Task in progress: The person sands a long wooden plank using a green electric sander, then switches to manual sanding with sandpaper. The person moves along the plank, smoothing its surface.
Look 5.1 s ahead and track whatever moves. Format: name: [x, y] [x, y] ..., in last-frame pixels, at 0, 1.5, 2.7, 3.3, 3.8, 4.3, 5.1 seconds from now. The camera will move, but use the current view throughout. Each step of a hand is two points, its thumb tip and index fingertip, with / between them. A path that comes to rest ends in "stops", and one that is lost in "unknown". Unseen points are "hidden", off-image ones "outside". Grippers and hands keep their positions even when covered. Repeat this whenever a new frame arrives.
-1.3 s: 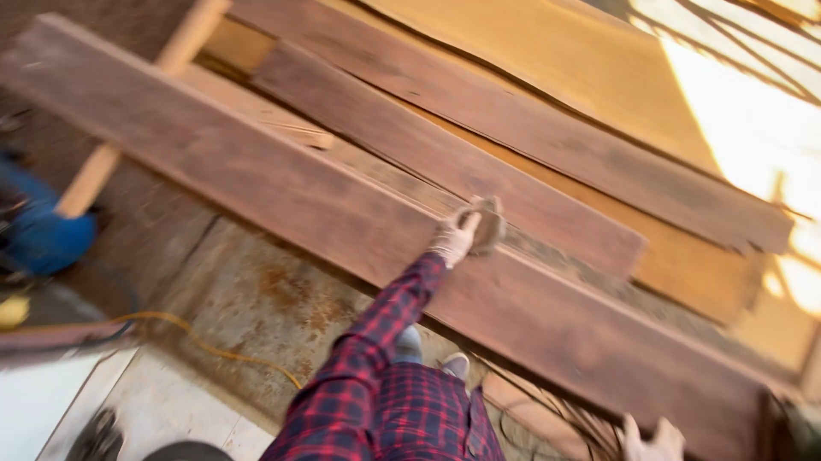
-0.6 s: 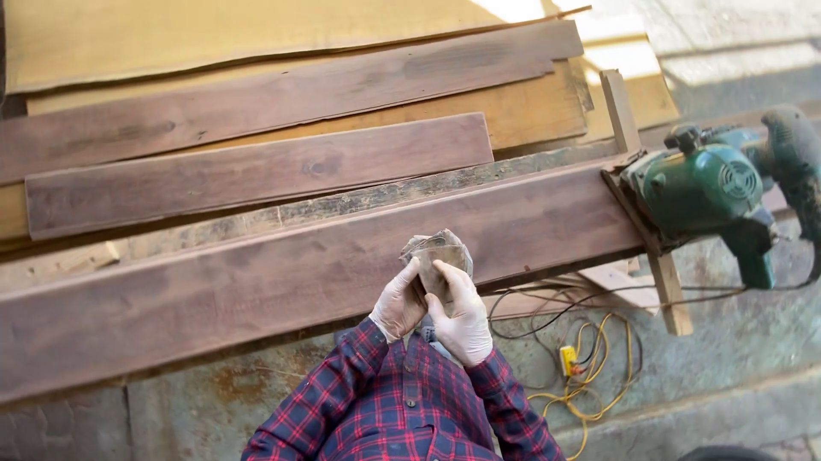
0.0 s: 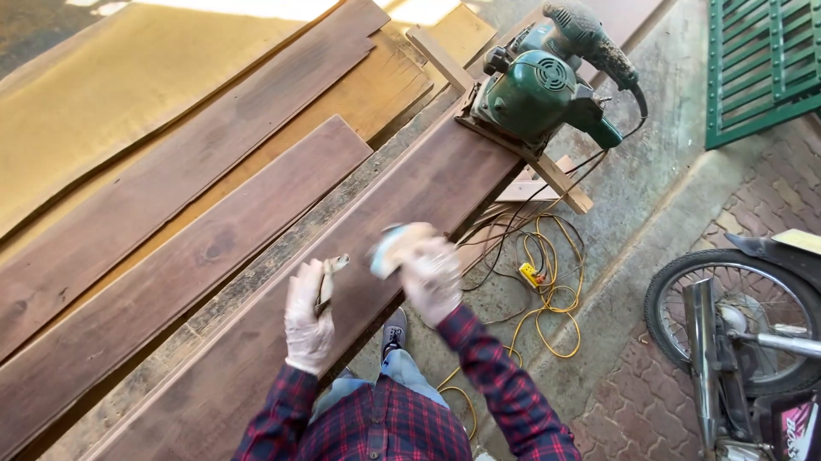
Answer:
worn folded sandpaper stack: [328, 282] [361, 253] stops
blue-gray sandpaper piece: [400, 247] [506, 159] [474, 216] [460, 220] [499, 174] [494, 186] [478, 204]
left hand: [330, 297]/[328, 274] [366, 282]/[370, 239] [370, 287]/[369, 246] stops
right hand: [408, 262]/[401, 260] [486, 176]/[481, 173] [459, 240]/[455, 227] [460, 237]/[451, 223] [489, 192]/[488, 179] [483, 204]/[488, 189] [473, 217]/[480, 201]

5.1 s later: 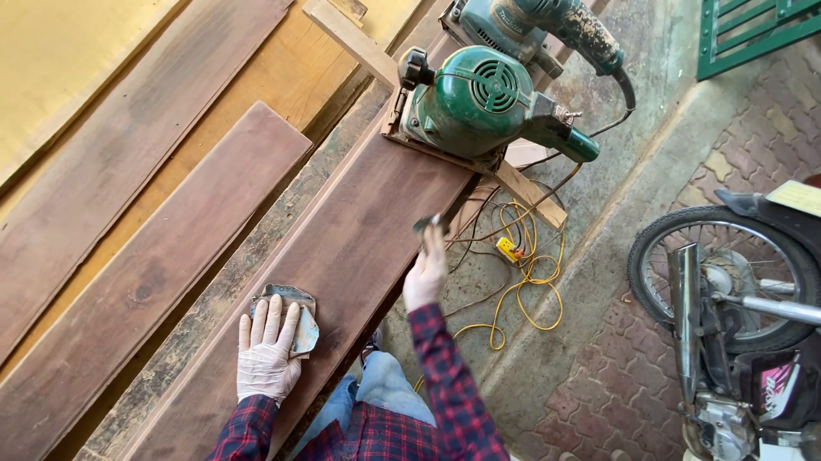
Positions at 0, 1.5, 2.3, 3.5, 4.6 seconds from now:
worn folded sandpaper stack: [290, 319] [290, 319] [288, 320] [290, 329] [357, 347]
blue-gray sandpaper piece: [430, 230] [379, 300] [357, 336] [390, 306] [465, 205]
left hand: [306, 349]/[295, 303] [301, 353]/[296, 305] [304, 349]/[297, 306] [306, 359]/[296, 313] [341, 358]/[372, 338]
right hand: [425, 247]/[432, 227] [380, 309]/[383, 290] [348, 352]/[358, 333] [392, 308]/[397, 286] [453, 224]/[453, 203]

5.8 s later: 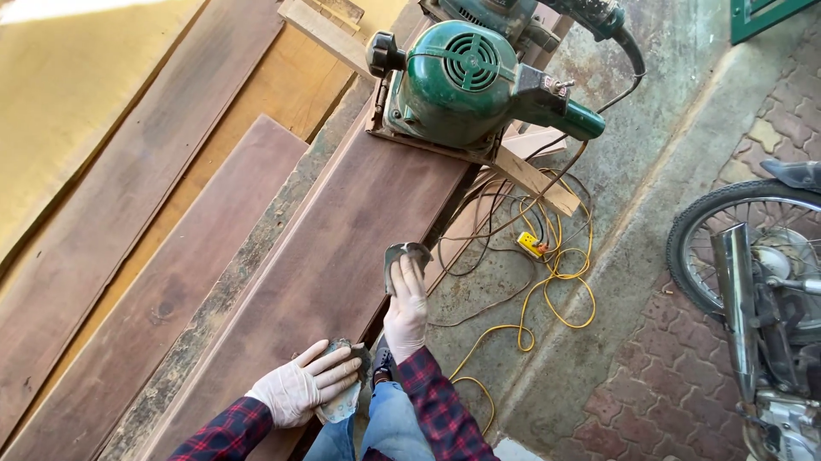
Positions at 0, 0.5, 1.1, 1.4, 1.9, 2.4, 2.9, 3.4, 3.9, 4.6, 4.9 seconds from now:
worn folded sandpaper stack: [343, 378] [347, 375] [350, 365] [288, 444] outside [341, 402] [393, 318] [358, 367] [361, 363] [372, 361] [439, 256]
blue-gray sandpaper piece: [407, 264] [399, 275] [399, 270] [353, 326] [354, 320] [399, 273] [426, 241] [443, 209] [450, 195] [408, 271] [458, 182]
left hand: [312, 411]/[355, 377] [321, 408]/[363, 371] [319, 401]/[359, 364] outside/[298, 433] outside [320, 429]/[352, 393] [372, 337]/[401, 315] [331, 401]/[372, 361] [333, 390]/[374, 357] [348, 385]/[382, 351] [425, 275]/[438, 257]
right hand: [405, 270]/[410, 244] [395, 281]/[402, 256] [390, 289]/[390, 265] [346, 349]/[342, 327] [346, 348]/[352, 326] [393, 293]/[389, 274] [420, 265]/[424, 240] [435, 230]/[439, 210] [437, 222]/[441, 202] [408, 283]/[403, 265] [458, 198]/[453, 179]

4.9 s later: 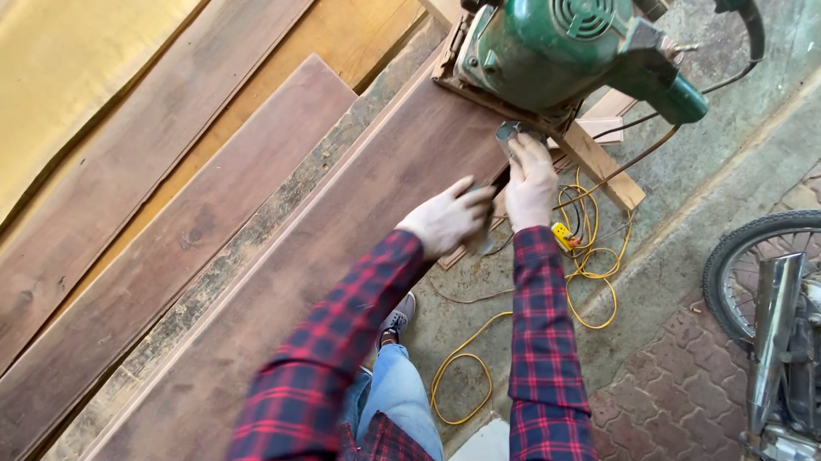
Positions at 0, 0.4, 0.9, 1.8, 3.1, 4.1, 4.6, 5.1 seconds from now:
worn folded sandpaper stack: [480, 218] [319, 373] [326, 368] [274, 420] [353, 359] [284, 263] [288, 256] [363, 129]
blue-gray sandpaper piece: [518, 141] [378, 294] [359, 313] [353, 303] [365, 293] [316, 167] [343, 142] [423, 105]
left hand: [461, 234]/[479, 219] [296, 390]/[341, 363] [302, 403]/[337, 369] [245, 441]/[282, 419] [319, 383]/[360, 355] [292, 297]/[280, 250] [299, 282]/[285, 238] [370, 148]/[358, 117]
right hand: [514, 159]/[513, 137] [382, 309]/[373, 286] [362, 323]/[361, 303] [349, 328]/[354, 312] [384, 300]/[367, 284] [341, 168]/[322, 159] [366, 147]/[353, 149] [439, 131]/[423, 109]

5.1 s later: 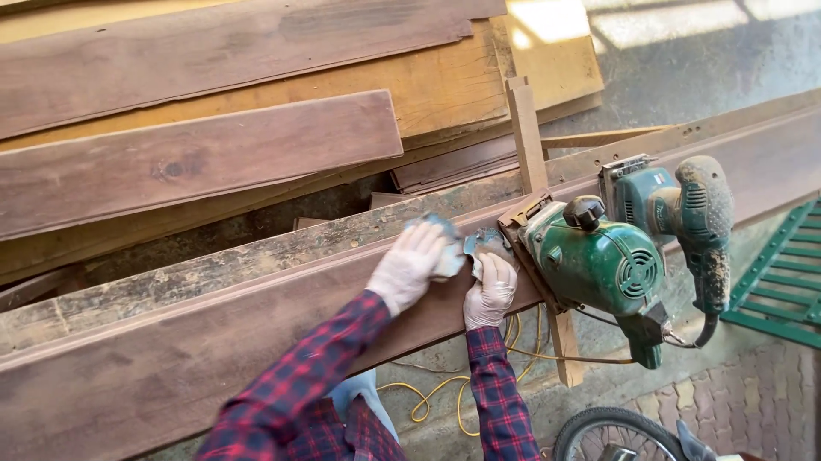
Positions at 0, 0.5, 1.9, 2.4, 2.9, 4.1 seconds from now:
worn folded sandpaper stack: [439, 246] [339, 283] [216, 317] [189, 330] [101, 352] [196, 317]
blue-gray sandpaper piece: [485, 248] [483, 255] [317, 279] [235, 297] [145, 316] [339, 245]
left hand: [434, 260]/[442, 237] [337, 298]/[351, 279] [224, 353]/[213, 310] [186, 357]/[184, 322] [114, 383]/[99, 344] [203, 348]/[196, 303]
right hand: [483, 272]/[484, 253] [477, 268]/[476, 255] [335, 299]/[312, 277] [251, 322]/[222, 302] [169, 340]/[131, 322] [352, 258]/[335, 249]

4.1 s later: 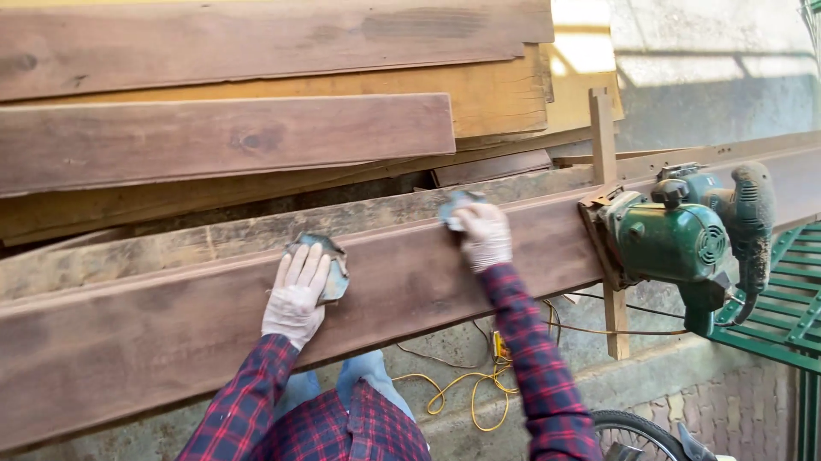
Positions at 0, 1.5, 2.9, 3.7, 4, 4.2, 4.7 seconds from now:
worn folded sandpaper stack: [321, 266] [322, 268] [346, 261] [396, 259] stops
blue-gray sandpaper piece: [460, 210] [479, 205] [424, 253] [516, 207] [530, 214] [531, 215] [510, 231]
left hand: [321, 298]/[326, 253] [323, 300]/[329, 256] [346, 291]/[353, 249] [393, 290]/[408, 250] stops
right hand: [469, 223]/[458, 213] [488, 220]/[476, 215] [444, 263]/[439, 239] [489, 230]/[487, 224] [495, 239]/[497, 220] [476, 247]/[472, 234] [514, 245]/[522, 232]

